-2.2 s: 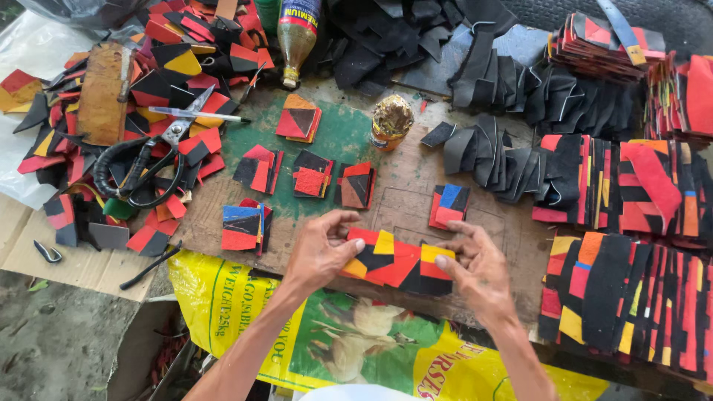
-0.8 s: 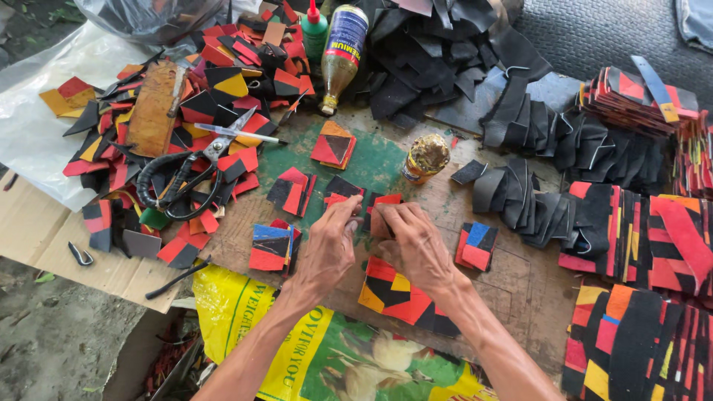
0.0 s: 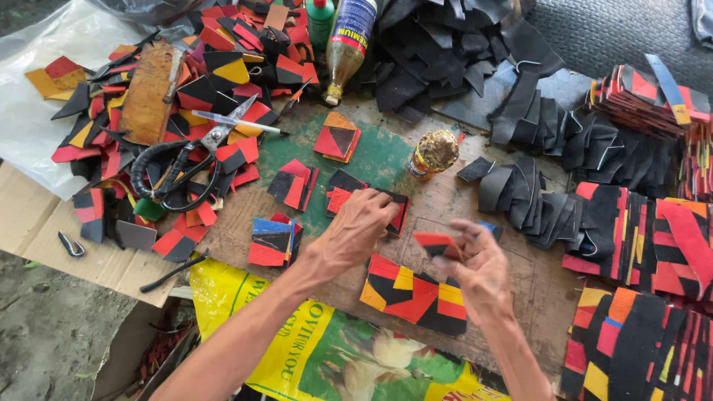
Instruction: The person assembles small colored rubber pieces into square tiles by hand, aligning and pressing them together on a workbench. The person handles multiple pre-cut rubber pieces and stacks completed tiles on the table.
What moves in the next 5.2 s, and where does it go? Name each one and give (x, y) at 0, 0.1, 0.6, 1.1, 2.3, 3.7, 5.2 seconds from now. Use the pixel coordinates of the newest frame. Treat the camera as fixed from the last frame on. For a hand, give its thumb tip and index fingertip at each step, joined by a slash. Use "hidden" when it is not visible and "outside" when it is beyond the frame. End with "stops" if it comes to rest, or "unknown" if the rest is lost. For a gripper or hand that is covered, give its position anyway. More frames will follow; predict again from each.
red, black and brown rubber tile: (439, 246) (420, 260) (417, 260) hidden (465, 283) stops
black rubber tile with red triangle: (390, 213) (390, 213) (394, 214) (396, 220) (424, 277) stops
left hand: (379, 233)/(391, 213) (382, 230)/(393, 213) (384, 227)/(388, 220) (391, 212)/(391, 208) (428, 281)/(429, 257) (432, 300)/(430, 259) (436, 293)/(426, 254)
right hand: (437, 261)/(450, 235) (429, 270)/(431, 251) (413, 272)/(411, 256) (409, 276)/(404, 263) (465, 295)/(463, 293) (461, 292)/(456, 291) (444, 302)/(459, 280)

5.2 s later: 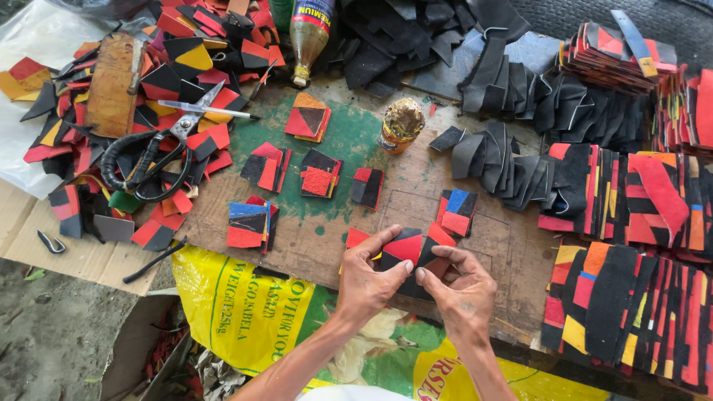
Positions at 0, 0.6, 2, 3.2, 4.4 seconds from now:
red, black and brown rubber tile: (436, 255) (439, 258) (432, 268) (432, 278) (431, 283)
black rubber tile with red triangle: (402, 252) (404, 253) (400, 264) (401, 271) (399, 275)
left hand: (410, 264)/(399, 228) (414, 266)/(403, 234) (414, 273)/(412, 240) (414, 266)/(412, 247) (418, 264)/(411, 253)

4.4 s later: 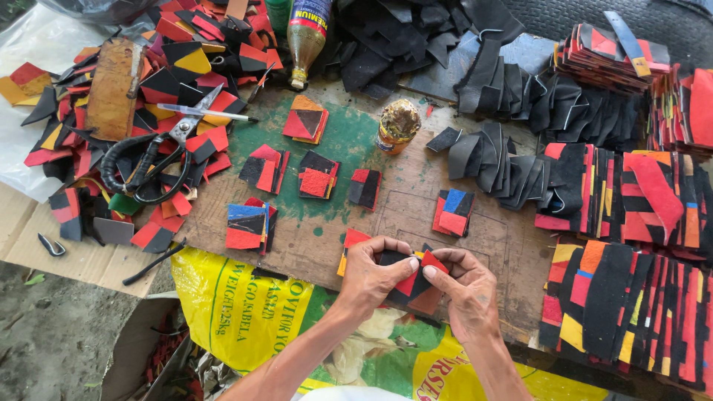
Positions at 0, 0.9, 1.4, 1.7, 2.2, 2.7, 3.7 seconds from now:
red, black and brown rubber tile: (429, 282) (427, 285) (429, 278) (429, 278) (436, 265) (435, 269) (478, 260)
black rubber tile with red triangle: (398, 274) (397, 276) (398, 270) (396, 271) (404, 260) (402, 264) (444, 251)
left hand: (416, 263)/(409, 252) (418, 268)/(412, 261) (412, 263)/(406, 244) (416, 265)/(408, 250) (406, 254)/(403, 235) (416, 279)/(416, 261) (374, 195)/(363, 178)
right hand: (429, 273)/(437, 254) (425, 273)/(433, 258) (426, 275)/(435, 244) (422, 274)/(437, 246) (428, 276)/(444, 248) (423, 280)/(440, 252) (447, 270)/(455, 264)

